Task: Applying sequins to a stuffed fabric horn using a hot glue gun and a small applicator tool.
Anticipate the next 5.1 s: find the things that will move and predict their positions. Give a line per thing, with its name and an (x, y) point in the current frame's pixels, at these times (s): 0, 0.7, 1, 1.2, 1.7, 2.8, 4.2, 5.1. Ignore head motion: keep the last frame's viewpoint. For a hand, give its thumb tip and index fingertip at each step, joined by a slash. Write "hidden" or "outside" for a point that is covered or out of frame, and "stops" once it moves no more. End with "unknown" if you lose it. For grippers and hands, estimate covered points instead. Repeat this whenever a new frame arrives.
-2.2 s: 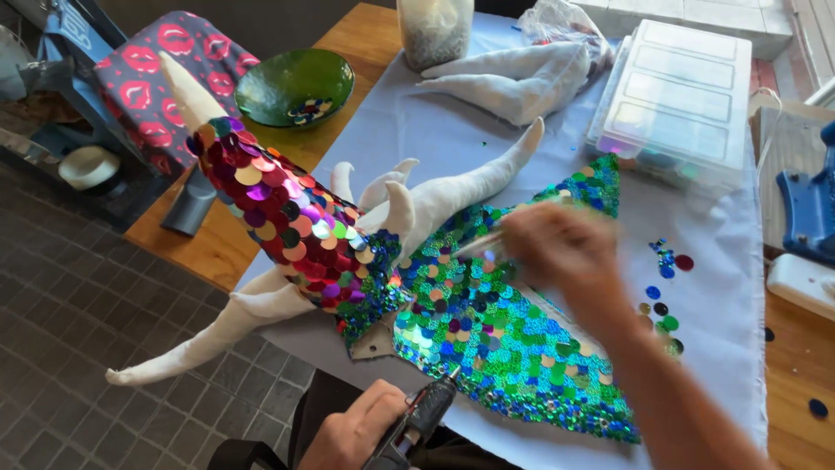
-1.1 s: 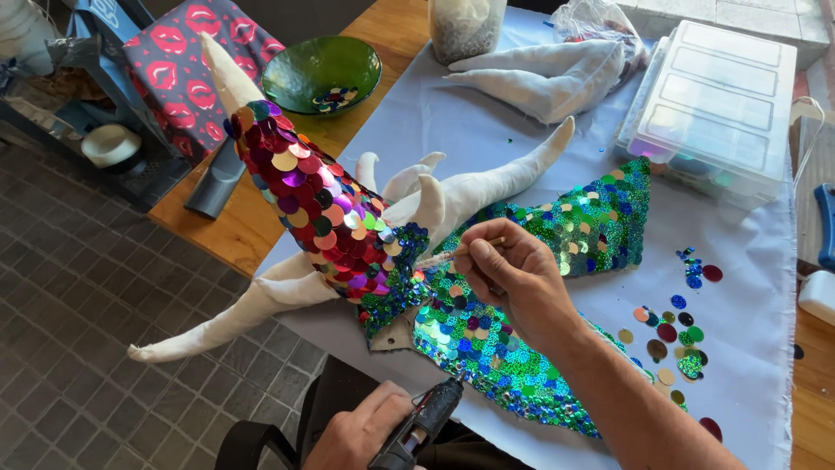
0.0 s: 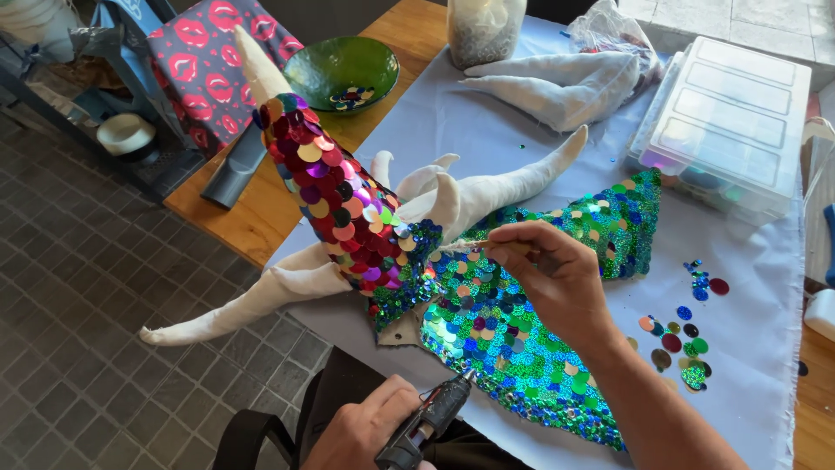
black hot glue gun: (428, 420) (416, 421) (415, 421) (418, 420) (417, 420) (420, 417) (411, 415) (483, 406)
thin wooden-handled applicator tool: (483, 245) (473, 260) (476, 253) (480, 251) (488, 247) (488, 254) (519, 234) (659, 331)
left hand: (441, 455)/(428, 415) (435, 448)/(425, 412) (435, 452)/(421, 416) (435, 451)/(421, 417) (437, 453)/(419, 421) (441, 450)/(422, 416) (432, 449)/(414, 411) (499, 460)/(466, 392)
right hand: (494, 255)/(492, 238) (482, 268)/(472, 253) (486, 257)/(477, 248) (489, 253)/(480, 247) (496, 249)/(491, 249) (501, 255)/(494, 245) (533, 226)/(530, 226) (673, 352)/(679, 335)

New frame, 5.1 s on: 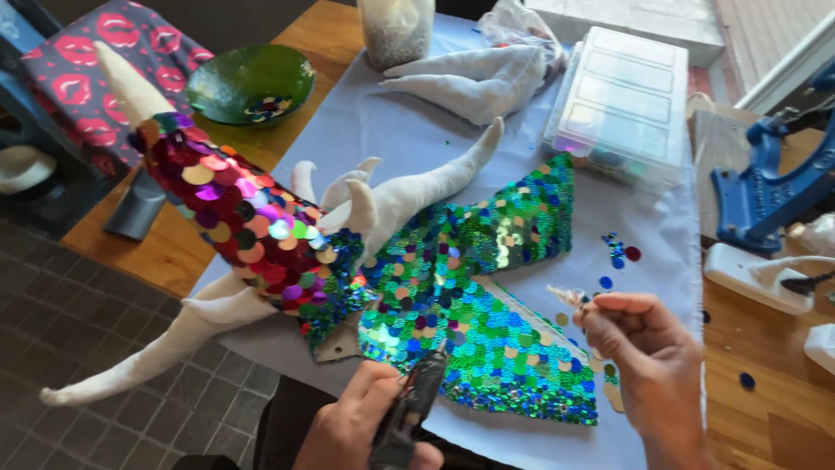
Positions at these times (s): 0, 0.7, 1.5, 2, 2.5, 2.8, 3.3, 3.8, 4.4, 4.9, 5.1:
black hot glue gun: (410, 407) (566, 363) (526, 339) stops
thin wooden-handled applicator tool: (581, 303) (674, 382) (453, 388) (466, 410) (435, 430) (428, 376) hidden hidden (456, 381) (526, 365) (558, 358)
left hand: (447, 454)/(412, 392) (527, 382)/(529, 346) (452, 388)/(473, 418) (458, 367)/(478, 398) (452, 374)/(474, 389) (447, 360)/(439, 353) (434, 328)/(456, 328) (432, 335)/(445, 340) (444, 352)/(445, 350) (492, 349)/(492, 344) (544, 330)/(558, 326)
right hand: (594, 320)/(598, 304) (669, 401)/(669, 382) (463, 427)/(462, 424) (472, 433)/(471, 425) (474, 395)/(468, 351) (443, 362)/(444, 361) (475, 310)/(466, 308) (599, 252)/(598, 256) (788, 318)/(781, 278) (721, 311)/(700, 285) (702, 293)/(678, 281)

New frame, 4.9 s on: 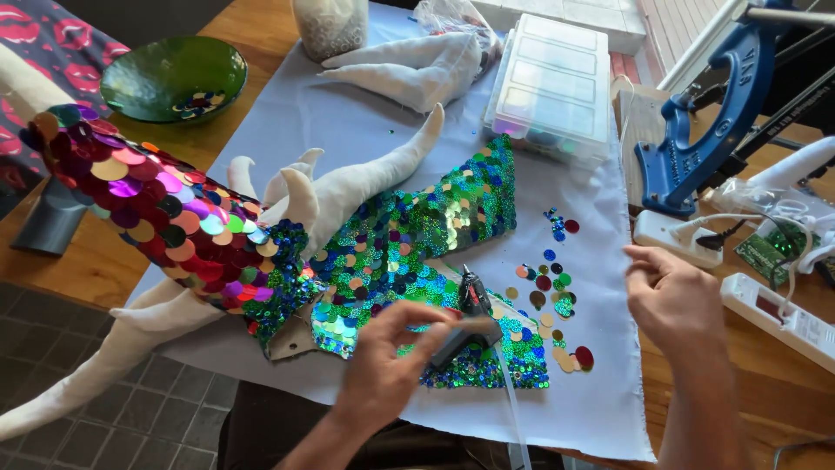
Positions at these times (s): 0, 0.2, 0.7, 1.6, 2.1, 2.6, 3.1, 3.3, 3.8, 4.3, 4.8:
black hot glue gun: (472, 320) (472, 320) (472, 320) (472, 320) (472, 320) (472, 320) (472, 320) (472, 320) (476, 315) (456, 333) (372, 371)
thin wooden-handled applicator tool: (478, 338) (506, 327) hidden hidden (464, 351) hidden hidden hidden (586, 280) (635, 224) (600, 214)
left hand: (445, 327)/(445, 323) (492, 303)/(504, 298) (552, 315)/(542, 304) (482, 330)/(497, 314) (510, 382)/(509, 323) (448, 315)/(478, 333) (493, 331)/(527, 325) (505, 337)/(539, 329) (472, 350)/(450, 316) (455, 361)/(454, 315) (394, 389)/(382, 358)
right hand: (648, 271)/(630, 250) (631, 257)/(611, 248) (537, 228)/(514, 222) (500, 363)/(500, 311) (505, 348)/(504, 335) (672, 285)/(665, 277) (511, 355)/(515, 330) (495, 356)/(491, 329) (577, 297)/(579, 281) (631, 222)/(625, 214) (585, 209)/(586, 215)

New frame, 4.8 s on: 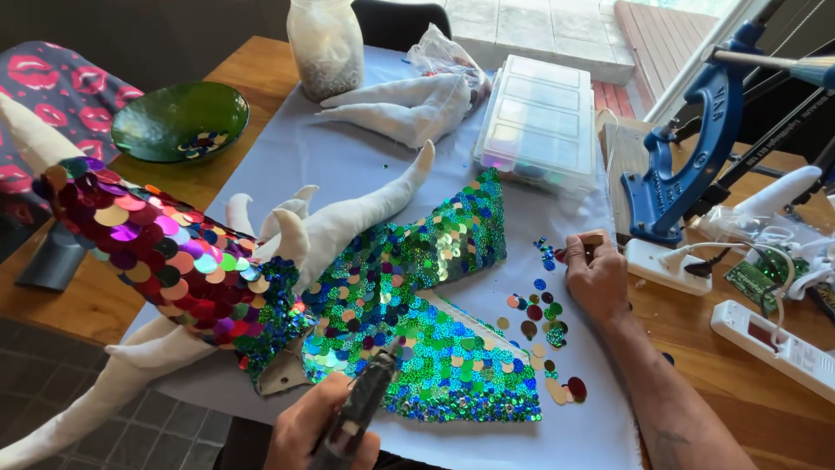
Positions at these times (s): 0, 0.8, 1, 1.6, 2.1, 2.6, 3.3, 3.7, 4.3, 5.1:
black hot glue gun: (359, 407) (352, 403) (356, 403) (355, 404) (337, 402) (317, 340) (327, 335) (320, 333) (318, 334) (314, 351)
thin wooden-handled applicator tool: (586, 243) (588, 243) (584, 244) (592, 243) (575, 251) (419, 258) (387, 257) (380, 256) (368, 264) (351, 269)
left hand: (380, 426)/(369, 393) (370, 428)/(366, 398) (376, 428)/(371, 390) (363, 427)/(370, 394) (370, 426)/(343, 380) (352, 371)/(296, 348) (295, 362)/(295, 348) (286, 362)/(288, 361) (282, 379)/(282, 364) (305, 385)/(284, 358)
right hand: (571, 238)/(572, 244) (578, 235)/(574, 249) (571, 237)/(571, 246) (579, 237)/(574, 249) (568, 244)/(559, 253) (416, 261)/(409, 256) (379, 255)/(371, 258) (373, 255)/(367, 257) (358, 262)/(353, 265) (345, 269)/(338, 271)

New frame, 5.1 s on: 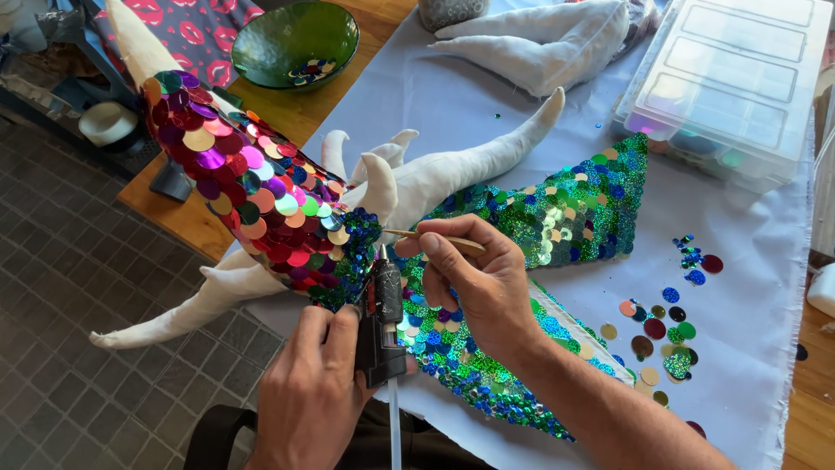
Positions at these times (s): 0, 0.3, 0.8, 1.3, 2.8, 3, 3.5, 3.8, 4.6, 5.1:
black hot glue gun: (381, 321) (380, 321) (389, 333) (415, 386) hidden hidden (430, 403) (416, 384) (379, 316) (385, 305)
thin wooden-handled applicator tool: (436, 239) (436, 239) (459, 234) hidden (738, 255) (733, 258) (728, 259) (748, 256) (462, 242) (455, 239)
left hand: (368, 347)/(352, 317) (413, 360)/(350, 314) (416, 366)/(362, 318) (439, 444)/(413, 377) unknown
right hand: (429, 239)/(421, 239) (429, 240)/(421, 238) (446, 232)/(438, 230) (561, 192)/(559, 203) (732, 240)/(714, 259) (720, 244)/(710, 261) (714, 252)/(711, 258) (740, 245)/(721, 255) (444, 240)/(448, 238) (439, 239)/(442, 236)

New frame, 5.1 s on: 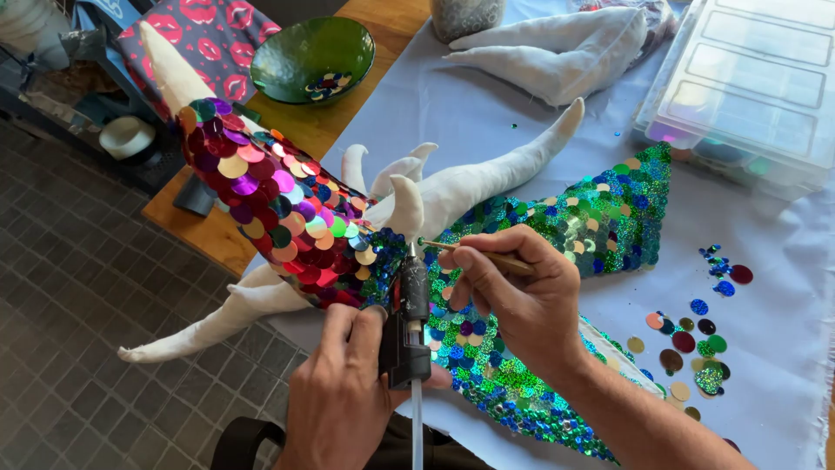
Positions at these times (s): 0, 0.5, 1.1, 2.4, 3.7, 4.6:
black hot glue gun: (408, 321) (405, 319) (397, 332) (403, 370) (434, 413) (426, 399)
thin wooden-handled applicator tool: (480, 256) (475, 256) (467, 257) (459, 277) (816, 273) (799, 264)
left hand: (452, 377)/(379, 324) (448, 369)/(373, 342) (442, 382)/(373, 323) (448, 434)/(388, 349) (418, 430)/(423, 393) (418, 417)/(424, 406)
right hand: (464, 257)/(467, 253) (459, 258)/(462, 253) (451, 260)/(453, 255) (441, 278)/(445, 274) (825, 259)/(798, 266) (790, 251)/(765, 263)

